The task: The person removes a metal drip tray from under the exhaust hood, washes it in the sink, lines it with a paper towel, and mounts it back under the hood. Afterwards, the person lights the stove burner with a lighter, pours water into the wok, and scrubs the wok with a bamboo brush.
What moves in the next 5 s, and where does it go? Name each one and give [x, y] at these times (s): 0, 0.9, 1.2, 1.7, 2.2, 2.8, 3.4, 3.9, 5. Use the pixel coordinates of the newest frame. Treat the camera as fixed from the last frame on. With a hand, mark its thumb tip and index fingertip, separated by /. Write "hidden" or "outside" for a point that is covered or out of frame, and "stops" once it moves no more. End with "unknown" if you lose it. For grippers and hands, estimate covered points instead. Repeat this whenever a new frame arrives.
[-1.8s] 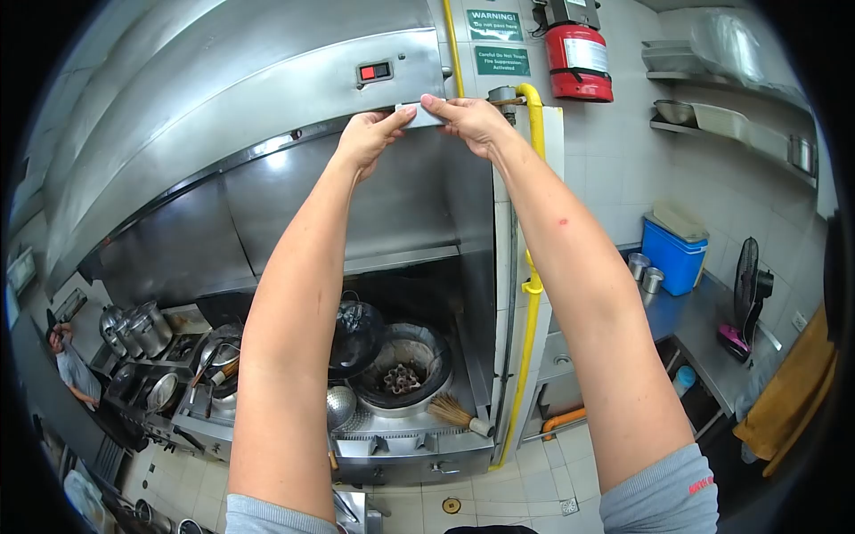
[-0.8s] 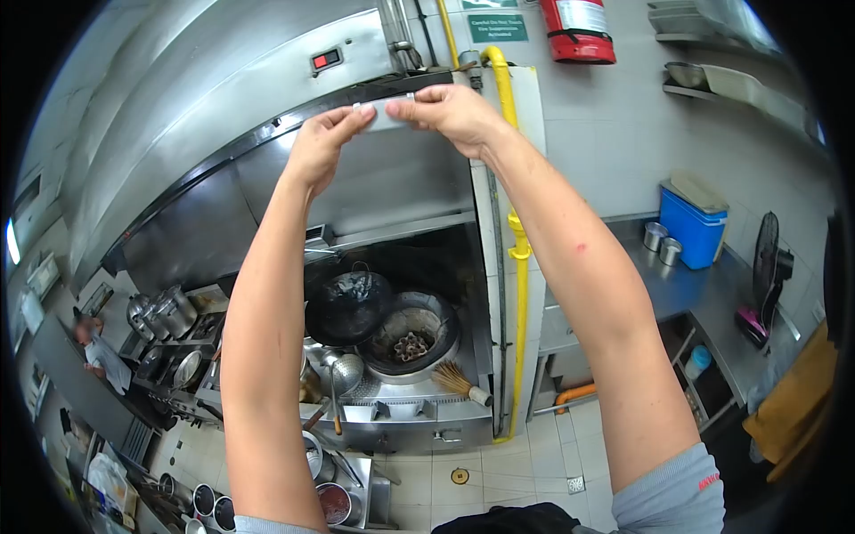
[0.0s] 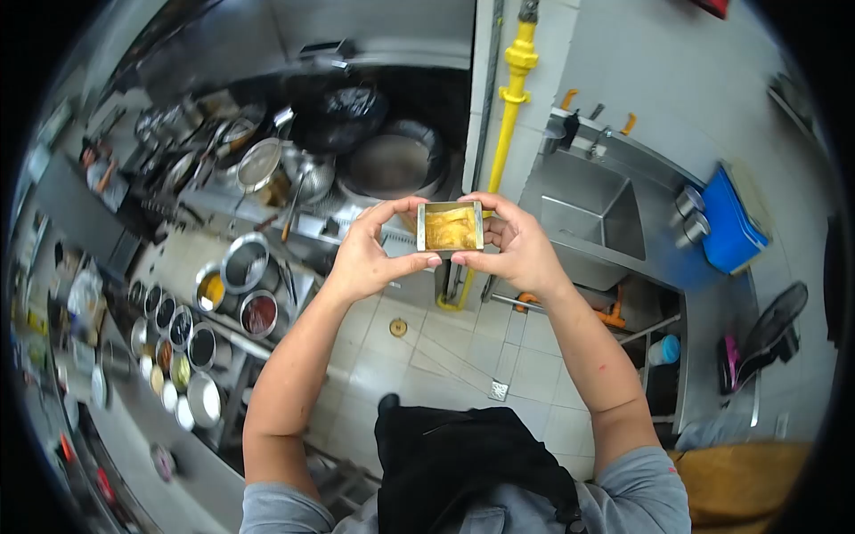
small metal drip tray: [450, 227] outside outside outside hidden hidden hidden hidden hidden
grease-soaked yellow paper liner: [450, 230] outside outside outside hidden hidden hidden hidden hidden
left hand: [431, 262]/[423, 207] outside outside unknown
right hand: [461, 260]/[463, 203] outside outside outside unknown

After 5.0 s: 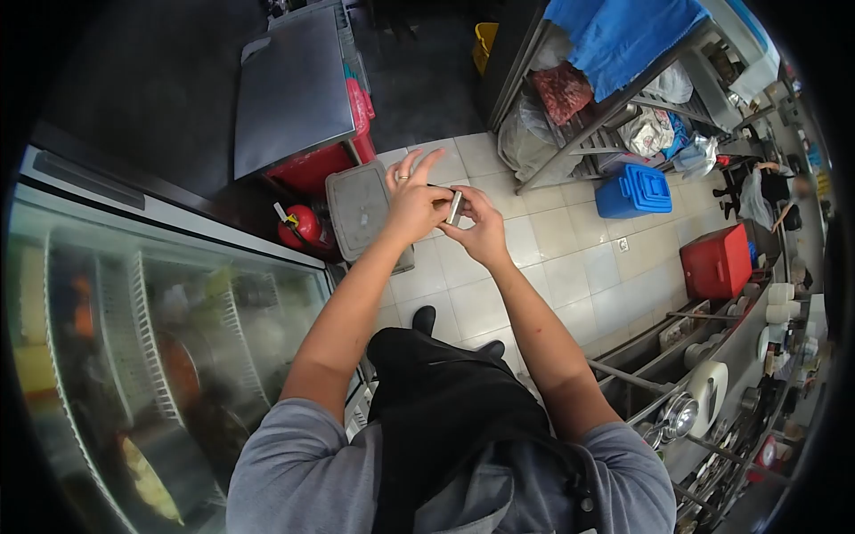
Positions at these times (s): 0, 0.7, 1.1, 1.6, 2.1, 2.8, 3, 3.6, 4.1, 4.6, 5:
small metal drip tray: [450, 207] [397, 191] [405, 192] [594, 308] outside outside outside outside outside outside outside
grease-soaked yellow paper liner: hidden [387, 175] [358, 180] [373, 212] hidden hidden hidden hidden hidden hidden hidden
left hand: [448, 207]/[452, 197] [377, 173]/[373, 165] [352, 175]/[350, 170] [406, 247]/[396, 227] [597, 404]/[597, 395] outside outside outside outside outside outside
right hand: [441, 223]/[455, 187] [399, 212]/[407, 176] [406, 211]/[417, 177] [580, 333]/[615, 304] outside outside outside outside outside outside outside

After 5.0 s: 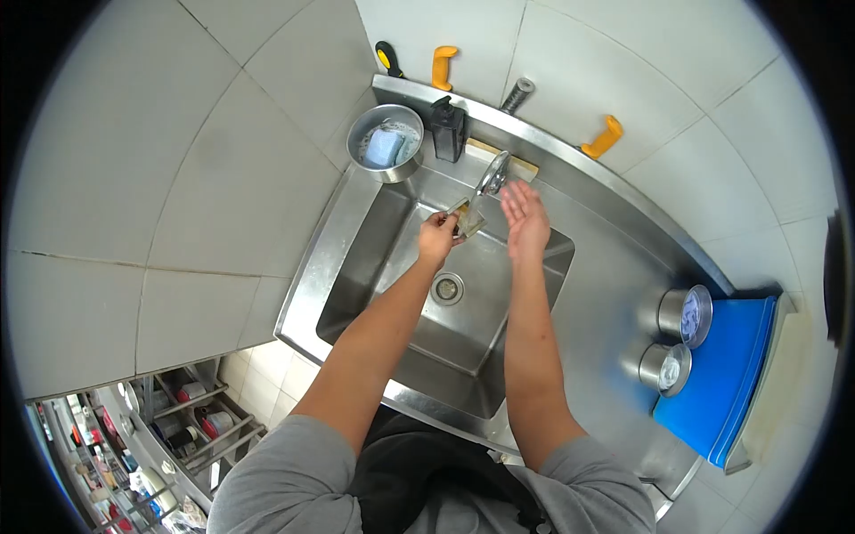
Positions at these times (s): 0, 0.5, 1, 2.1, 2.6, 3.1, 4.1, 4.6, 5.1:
small metal drip tray: [462, 220] [451, 239] [435, 249] [422, 244] [441, 245] [462, 247] [457, 250] [461, 243] hidden
light blue sponge: [383, 147] [383, 147] [383, 147] [425, 224] hidden hidden hidden hidden [423, 209]
left hand: [456, 212]/[456, 217] [444, 236]/[445, 239] [443, 235]/[437, 233] [416, 233]/[438, 231] [448, 217]/[461, 215] [436, 224]/[461, 226] [450, 223]/[464, 230] [454, 222]/[465, 224] [432, 225]/[432, 223]
right hand: [532, 194]/[515, 184] [462, 257]/[454, 250] [455, 254]/[455, 247] [419, 242]/[420, 215] [452, 228]/[454, 217] [492, 232]/[489, 224] [465, 221]/[468, 211] [479, 222]/[472, 220] [414, 208]/[425, 194]

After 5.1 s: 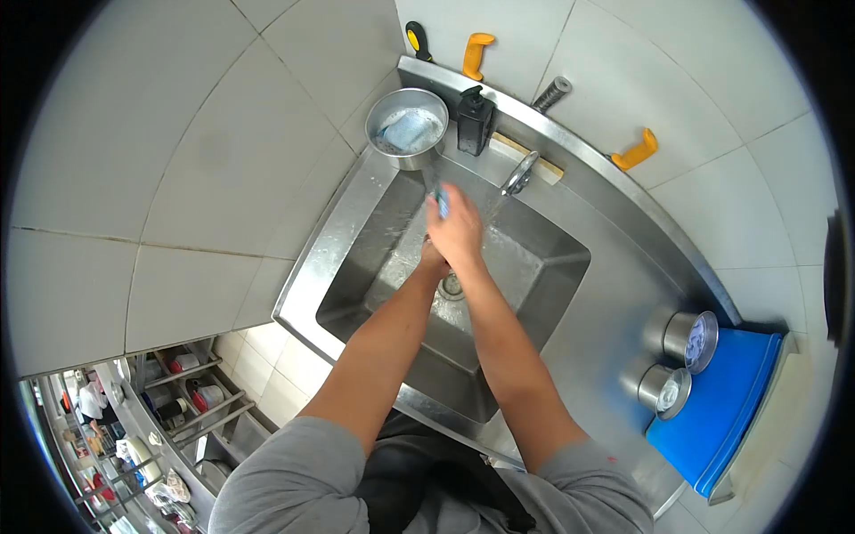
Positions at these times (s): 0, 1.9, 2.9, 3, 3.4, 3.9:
small metal drip tray: hidden [404, 301] outside outside outside hidden
left hand: [448, 219]/[447, 217] [388, 308]/[403, 286] outside outside outside outside
right hand: [432, 200]/[445, 186] [519, 208]/[505, 198] [296, 392]/[298, 373] [271, 423]/[263, 403] [228, 456]/[230, 445] [216, 477]/[220, 470]

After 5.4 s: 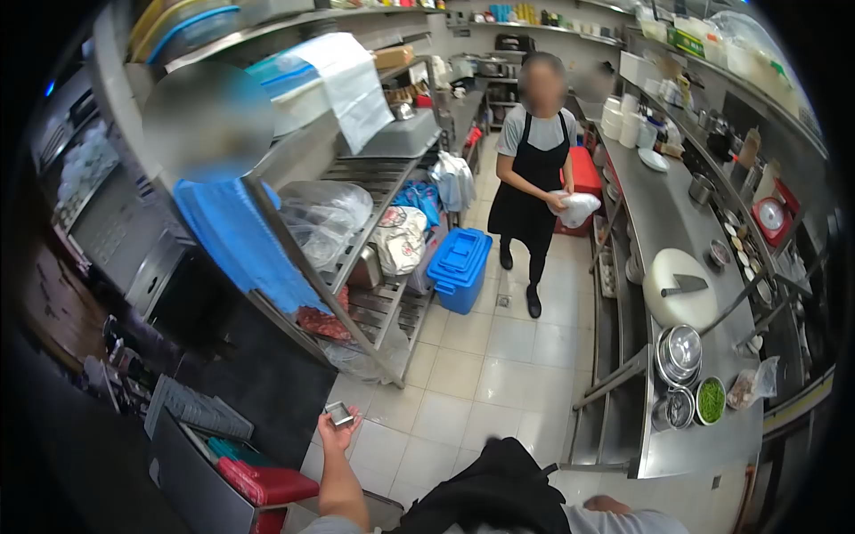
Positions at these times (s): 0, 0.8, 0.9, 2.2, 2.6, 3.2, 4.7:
small metal drip tray: [339, 414] [383, 357] [388, 354] hidden hidden hidden hidden
white paper towel: hidden hidden hidden [343, 54] hidden hidden [496, 263]
left hand: [329, 413]/[341, 405] [373, 353]/[382, 350] [378, 349]/[389, 347] [411, 263]/[412, 259] unknown
right hand: [586, 501]/[582, 494] [448, 252]/[454, 254] [443, 233]/[451, 237] [351, 47]/[346, 45] unknown

